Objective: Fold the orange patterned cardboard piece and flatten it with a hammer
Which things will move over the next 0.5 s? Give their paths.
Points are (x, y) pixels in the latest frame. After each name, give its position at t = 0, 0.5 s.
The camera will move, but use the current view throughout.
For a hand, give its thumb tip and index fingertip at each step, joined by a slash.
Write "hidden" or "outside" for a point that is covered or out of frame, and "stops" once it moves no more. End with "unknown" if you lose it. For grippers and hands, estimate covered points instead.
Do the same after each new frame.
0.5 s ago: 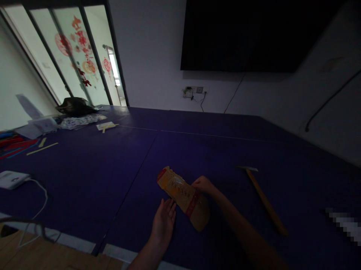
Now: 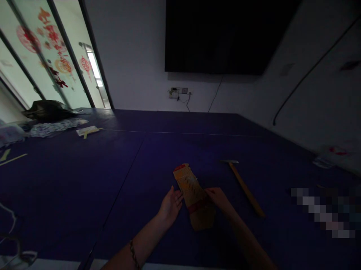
orange patterned cardboard piece: (193, 197) (226, 194)
left hand: (173, 188)/(181, 191) (204, 181)/(211, 187)

